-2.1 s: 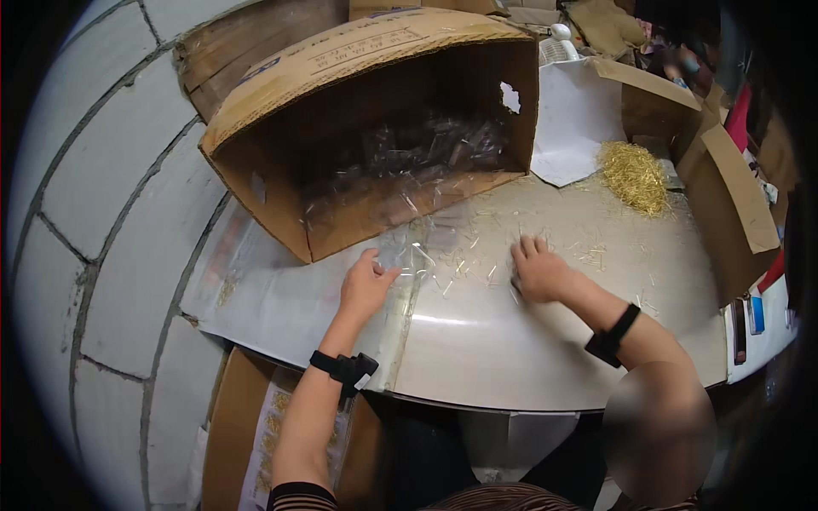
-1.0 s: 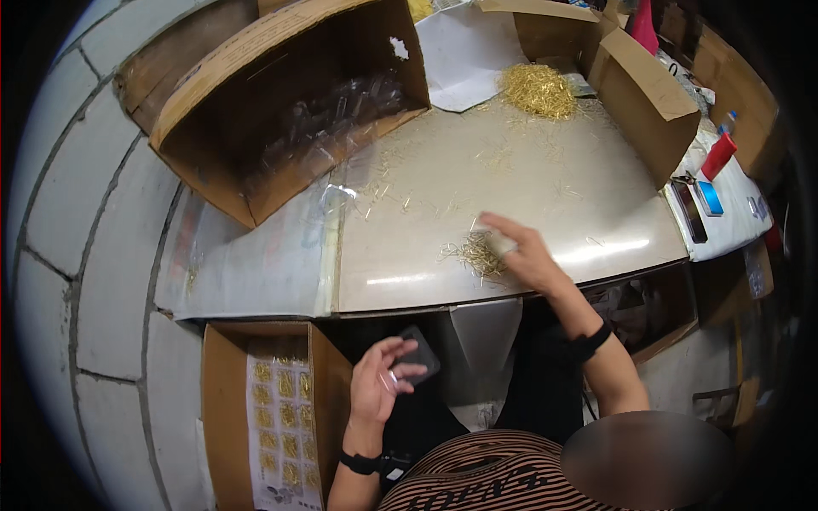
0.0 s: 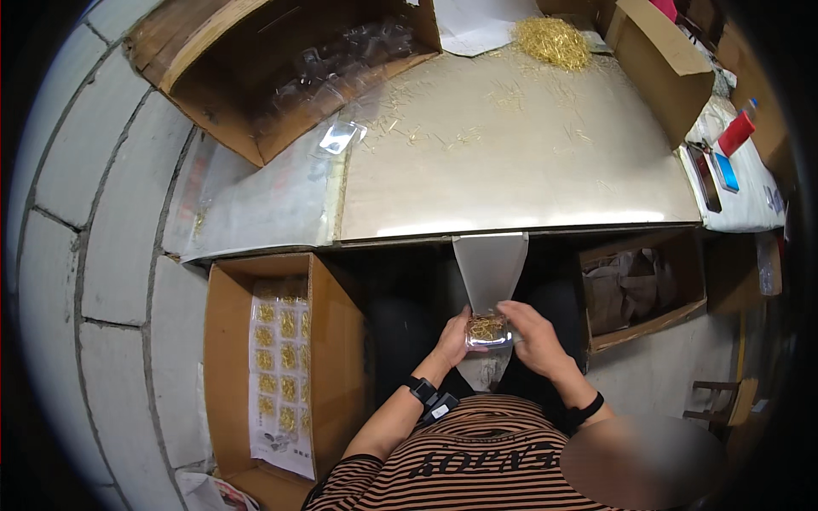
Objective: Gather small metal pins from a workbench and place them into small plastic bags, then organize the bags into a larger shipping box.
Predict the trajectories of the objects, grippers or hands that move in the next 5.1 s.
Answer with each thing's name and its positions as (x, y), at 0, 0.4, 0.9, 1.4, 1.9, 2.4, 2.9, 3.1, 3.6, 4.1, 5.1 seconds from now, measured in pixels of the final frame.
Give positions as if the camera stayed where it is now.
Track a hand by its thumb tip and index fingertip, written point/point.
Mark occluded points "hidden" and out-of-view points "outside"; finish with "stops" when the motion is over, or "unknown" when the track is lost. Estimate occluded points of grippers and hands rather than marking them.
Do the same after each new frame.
small clear plastic pin case: (487, 332) (476, 335) (471, 331) (469, 332) (490, 331) (489, 326) (479, 345) (476, 344) (478, 325) stops
small bunch of gold pins: (486, 328) (475, 335) (471, 329) (467, 331) (490, 327) (490, 320) (478, 343) (476, 342) (478, 325) stops
left hand: (467, 306)/(488, 312) (462, 316)/(478, 319) (460, 311)/(473, 313) (453, 309)/(471, 316) (473, 305)/(489, 308) (474, 302)/(491, 306) (468, 316)/(485, 325) (470, 313)/(487, 321) (468, 302)/(482, 301) stops
right hand: (521, 334)/(503, 307) (505, 305)/(482, 287) (384, 144)/(375, 129) (512, 166)/(497, 143) (506, 199)/(498, 174) (519, 316)/(504, 292) (501, 339)/(495, 308) (488, 337)/(482, 315) (495, 345)/(491, 310) (488, 342)/(481, 312) (493, 337)/(491, 307)

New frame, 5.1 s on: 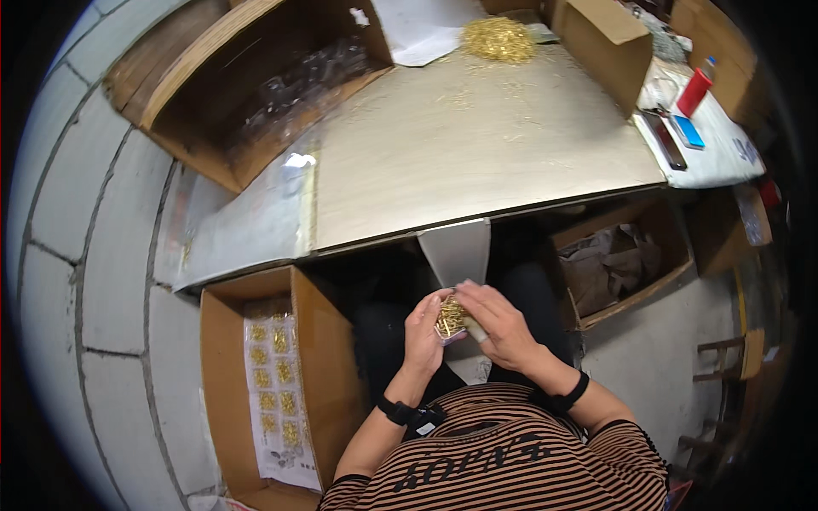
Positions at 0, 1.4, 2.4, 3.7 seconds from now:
small clear plastic pin case: (451, 318) (425, 314) (321, 466) hidden
small bunch of gold pins: (451, 318) (423, 317) (321, 466) hidden
left hand: (436, 298)/(451, 293) (398, 293)/(426, 286) (304, 462)/(307, 460) (306, 193)/(285, 173)
right hand: (469, 325)/(460, 295) (438, 336)/(417, 303) (424, 292)/(395, 276) (445, 67)/(447, 63)

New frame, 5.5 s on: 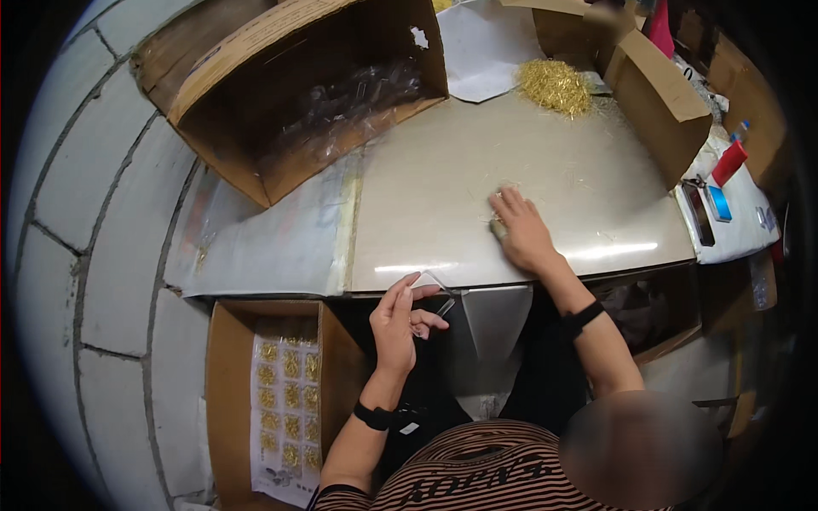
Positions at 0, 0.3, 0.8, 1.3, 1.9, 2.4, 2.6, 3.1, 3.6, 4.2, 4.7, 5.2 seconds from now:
small clear plastic pin case: (429, 295) (435, 345) (486, 371) (486, 371) (480, 376) (475, 376) (478, 377) (486, 377) (483, 376) (472, 384) (474, 374) (471, 372)
small bunch of gold pins: (498, 220) (496, 237) (491, 316) (486, 364) (480, 373) (474, 373) (479, 374) (486, 373) (483, 371) (470, 384) (474, 375) (470, 372)
left hand: (409, 294)/(419, 277) (409, 335)/(426, 330) (475, 340)/(496, 343) (467, 346)/(490, 351) (472, 359)/(484, 357) (468, 355)/(480, 355) (469, 352)/(480, 355) (468, 350)/(484, 356) (468, 353)/(488, 359) (454, 352)/(476, 360) (466, 357)/(480, 353) (459, 351)/(474, 343)
right hand: (499, 220)/(505, 193) (515, 231)/(517, 204) (510, 318)/(501, 284) (533, 375)/(516, 349) (512, 273)/(500, 249) (504, 233)/(497, 209) (558, 188)/(564, 169) (477, 251)/(477, 225) (533, 363)/(524, 346) (488, 390)/(476, 366) (496, 386)/(490, 358) (492, 382)/(481, 358)

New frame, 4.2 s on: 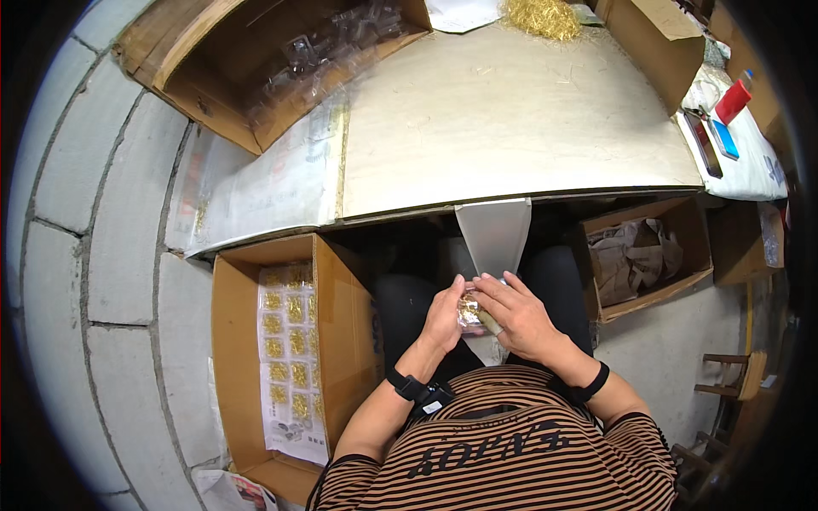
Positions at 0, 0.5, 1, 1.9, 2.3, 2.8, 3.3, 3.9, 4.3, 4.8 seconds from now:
small clear plastic pin case: (478, 310) (479, 298) (476, 297) (473, 285) (464, 286) (394, 299) (283, 410) (344, 428) hidden hidden
small bunch of gold pins: (476, 310) (479, 299) (475, 297) (468, 288) (461, 286) (391, 304) (283, 410) (344, 428) hidden hidden
left hand: (458, 277)/(481, 285) (470, 280)/(484, 276) (462, 274)/(477, 265) (448, 272)/(466, 261) (438, 267)/(455, 261) (372, 280)/(389, 274) (259, 400)/(270, 395) (332, 429)/(332, 425) (275, 419)/(272, 404) (335, 382)/(345, 370)
right hand: (495, 316)/(480, 288) (502, 309)/(494, 276) (498, 307)/(484, 278) (478, 315)/(469, 277) (480, 304)/(474, 262) (422, 330)/(391, 291) (416, 288)/(384, 258) (414, 312)/(385, 300) (457, 338)/(448, 319) (592, 140)/(587, 133)

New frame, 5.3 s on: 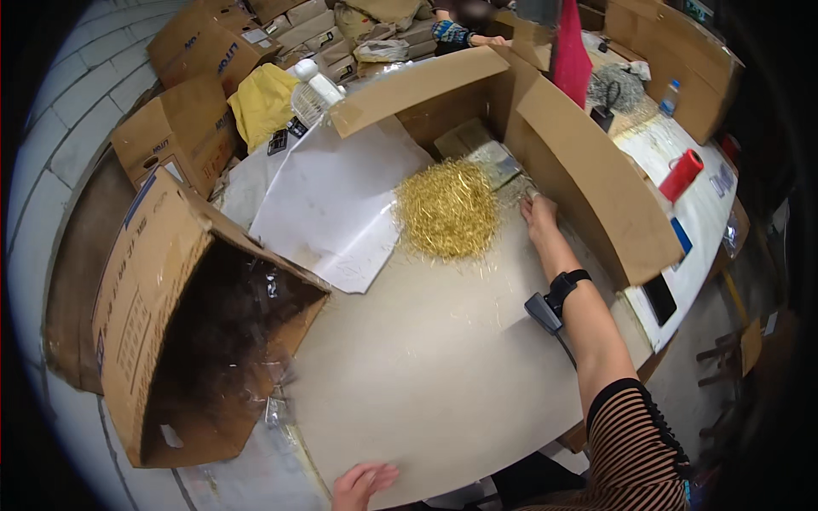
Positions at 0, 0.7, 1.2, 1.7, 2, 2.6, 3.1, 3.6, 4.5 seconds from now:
large clump of gold pins: (446, 210) (454, 265) (435, 336) (396, 349) (410, 367) (409, 373) (425, 340) (414, 297) (311, 356)
flat paper-wrapped magnet block: (486, 160) (523, 246) (545, 264) (512, 378) (488, 382) (475, 380) (504, 354) (504, 314) (379, 358)
left hand: (376, 472)/(386, 465) (427, 308)/(423, 315) (404, 385)/(407, 375) (410, 393)/(416, 379) (451, 407)/(452, 390) (481, 412)/(485, 402) (363, 473)/(359, 464) (349, 458)/(323, 450) (349, 460)/(324, 451)
right hand: (527, 192)/(525, 192) (522, 286)/(526, 277) (572, 303)/(567, 291) (556, 378)/(535, 356) (544, 336)/(496, 358) (474, 383)/(468, 369) (505, 348)/(498, 335) (504, 307)/(498, 285) (391, 346)/(388, 321)

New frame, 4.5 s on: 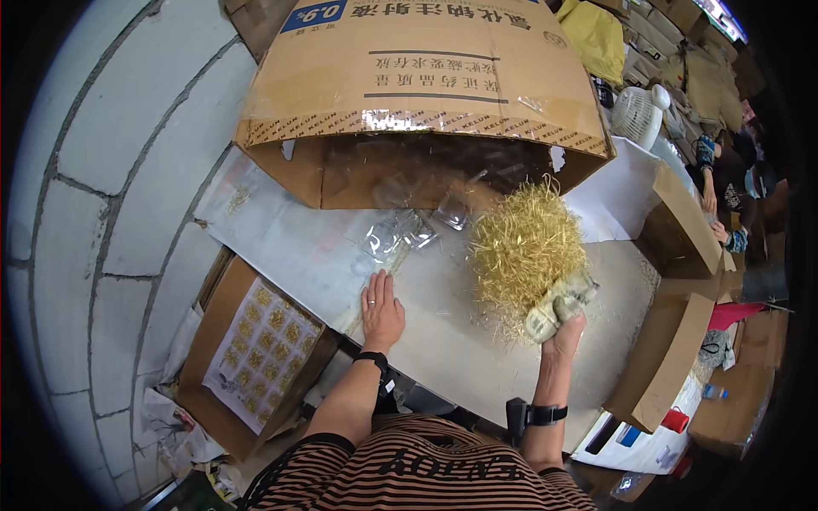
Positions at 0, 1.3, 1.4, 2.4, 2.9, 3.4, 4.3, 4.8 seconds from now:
large clump of gold pins: (525, 253) (643, 310) (644, 299) (651, 289) (663, 284) (662, 263) (639, 252) (637, 251)
flat paper-wrapped magnet block: (560, 307) (654, 353) (653, 348) (665, 327) (673, 320) (678, 310) (655, 285) (649, 285)
left hand: (394, 304)/(387, 279) (389, 304)/(384, 278) (387, 301)/(383, 276) (383, 302)/(379, 276) (380, 302)/(378, 275) (383, 299)/(381, 277) (372, 300)/(365, 275) (365, 297)/(366, 273)
right hand: (564, 306)/(572, 291) (652, 349)/(662, 343) (653, 345)/(662, 340) (662, 326)/(670, 323) (671, 319)/(679, 318) (688, 323)/(691, 318) (654, 290)/(650, 295) (583, 341)/(601, 330)

